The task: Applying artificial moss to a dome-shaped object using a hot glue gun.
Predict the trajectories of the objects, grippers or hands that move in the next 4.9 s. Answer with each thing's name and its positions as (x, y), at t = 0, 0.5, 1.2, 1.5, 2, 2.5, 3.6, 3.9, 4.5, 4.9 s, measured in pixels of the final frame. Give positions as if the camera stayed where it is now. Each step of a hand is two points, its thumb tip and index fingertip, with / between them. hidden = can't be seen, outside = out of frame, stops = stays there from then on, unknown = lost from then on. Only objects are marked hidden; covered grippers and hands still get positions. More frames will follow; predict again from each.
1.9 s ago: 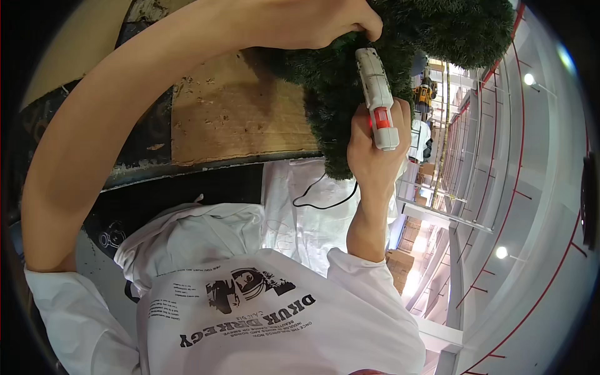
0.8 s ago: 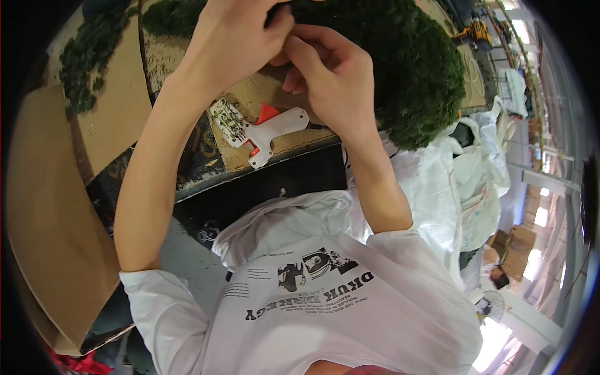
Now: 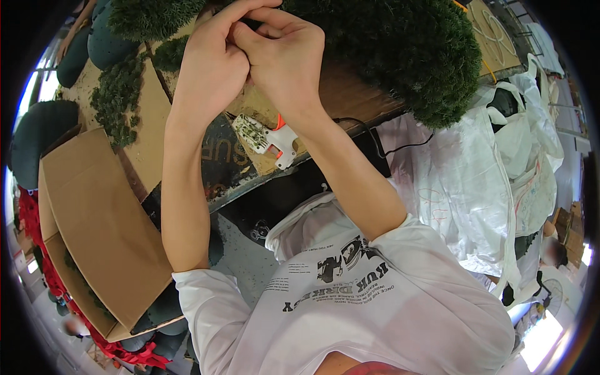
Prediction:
small green moss tuft: hidden (259, 48) (315, 16) (320, 13) (318, 9) (333, 43) (306, 39) (289, 21) (294, 8) (302, 2)
left hand: (247, 32)/(268, 4) (236, 40)/(265, 9) (258, 14)/(265, 4) (259, 11)/(268, 5) (257, 15)/(270, 7) (260, 15)/(275, 8) (266, 9)/(274, 3) (267, 8)/outside (274, 9)/outside (272, 10)/(277, 0)
right hand: (238, 28)/(238, 21) (273, 62)/(275, 59) (319, 20)/(318, 24) (332, 4)/(331, 10) outside/(333, 5) (329, 48)/(331, 35) (305, 48)/(305, 32) (298, 27)/(305, 17) (291, 15)/(299, 14) (302, 10)/(315, 9)

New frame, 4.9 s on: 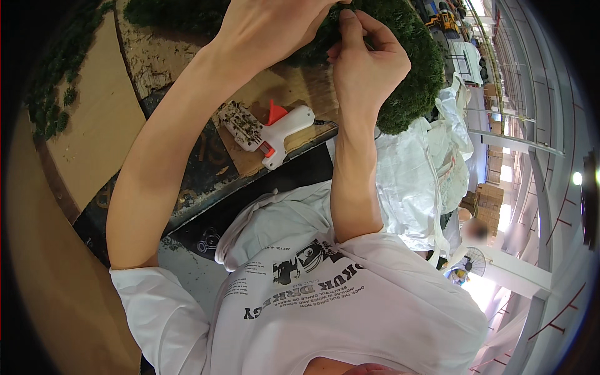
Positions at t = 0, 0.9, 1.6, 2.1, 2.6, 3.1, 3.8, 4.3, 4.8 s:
left hand: (322, 2)/outside outside outside (318, 4)/outside (332, 4)/outside outside outside outside (301, 5)/outside
right hand: (345, 15)/(347, 17) (348, 8)/(346, 10) (361, 5)/(414, 3) (344, 6)/outside outside outside (346, 4)/outside (340, 1)/outside (356, 5)/outside

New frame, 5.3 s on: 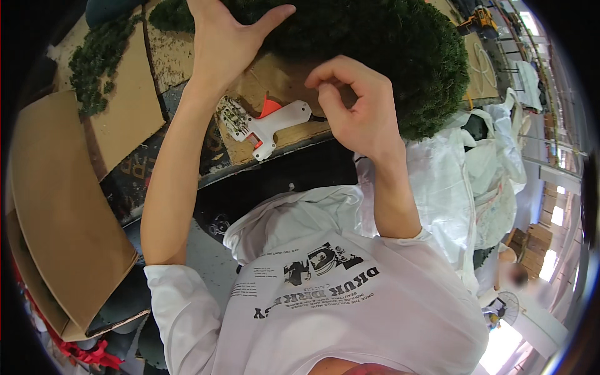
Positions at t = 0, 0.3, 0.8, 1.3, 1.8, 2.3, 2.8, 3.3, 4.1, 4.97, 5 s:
white hot glue gun with orange trigger: (259, 126) (259, 126) (252, 125) (338, 110) (329, 63) (329, 57) (333, 54) (332, 52) stops
left hand: (277, 6)/outside outside (284, 3)/outside outside (291, 2)/outside (298, 1)/outside stops
right hand: (334, 84)/(320, 82) (302, 98)/(297, 88) (285, 131)/(262, 102) (337, 125)/(346, 97) (334, 84)/(339, 63) (337, 77)/(342, 67) (337, 84)/(344, 65) (334, 85)/(346, 74) (334, 81)/(346, 76) (333, 77)/(340, 78) (332, 77)/(339, 77)

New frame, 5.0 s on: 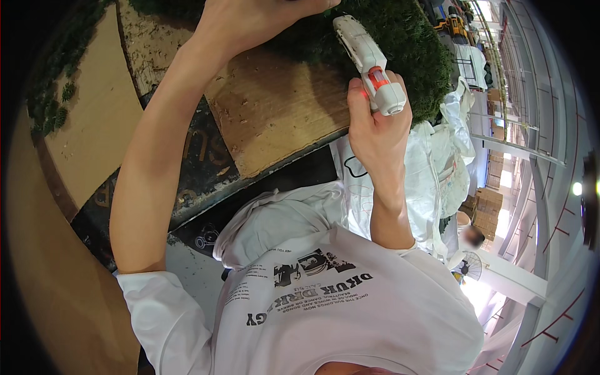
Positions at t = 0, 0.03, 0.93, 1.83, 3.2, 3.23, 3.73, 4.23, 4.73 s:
white hot glue gun with orange trigger: (372, 67) (372, 67) (372, 67) (373, 71) (369, 70) (369, 70) (306, 140) (282, 123) (282, 123)
left hand: (322, 1)/outside (321, 2)/outside (321, 3)/outside (323, 3)/outside (321, 1)/outside (321, 1)/outside (333, 9)/outside (337, 7)/outside (338, 14)/outside
right hand: (352, 89)/(358, 90) (352, 89)/(357, 89) (354, 91)/(357, 90) (354, 91)/(359, 91) (349, 91)/(359, 93) (350, 90)/(359, 92) (323, 145)/(312, 118) (174, 136)/(153, 135) outside

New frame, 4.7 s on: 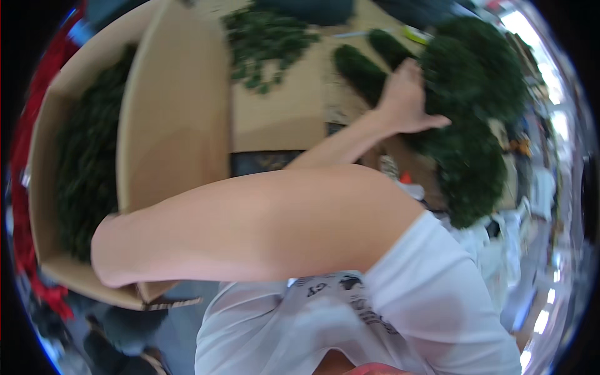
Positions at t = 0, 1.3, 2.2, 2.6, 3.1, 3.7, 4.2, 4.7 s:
small green moss tuft: hidden hidden (450, 151) (444, 134) stops
left hand: (444, 127)/(421, 68) (440, 113)/(431, 63) (436, 124)/(422, 98) (436, 117)/(428, 76) (442, 117)/(424, 75) (437, 117)/(401, 66) (439, 116)/(409, 73) (439, 115)/(407, 63)
right hand: (110, 254)/(107, 248) (117, 273)/(101, 273) (450, 153)/(452, 147) (446, 137)/(447, 134) (446, 134)/(449, 133) (448, 130)/(447, 133) (448, 129)/(449, 133) (449, 131)/(448, 137)

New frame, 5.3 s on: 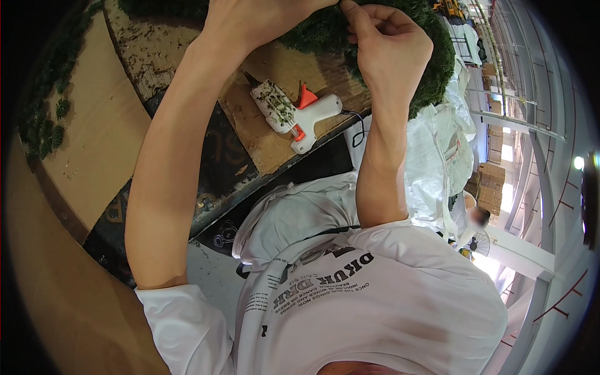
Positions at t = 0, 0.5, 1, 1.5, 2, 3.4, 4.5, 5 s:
large moss-covered figure: (366, 17) (366, 17) (366, 17) (366, 17) (366, 17) (355, 17) (350, 12) (343, 7)
left hand: outside outside outside outside outside outside (309, 4)/outside outside
right hand: (351, 3)/(355, 18) (354, 1)/(359, 15) (354, 3)/outside (348, 1)/outside outside (350, 7)/outside (355, 9)/outside (408, 13)/(451, 2)

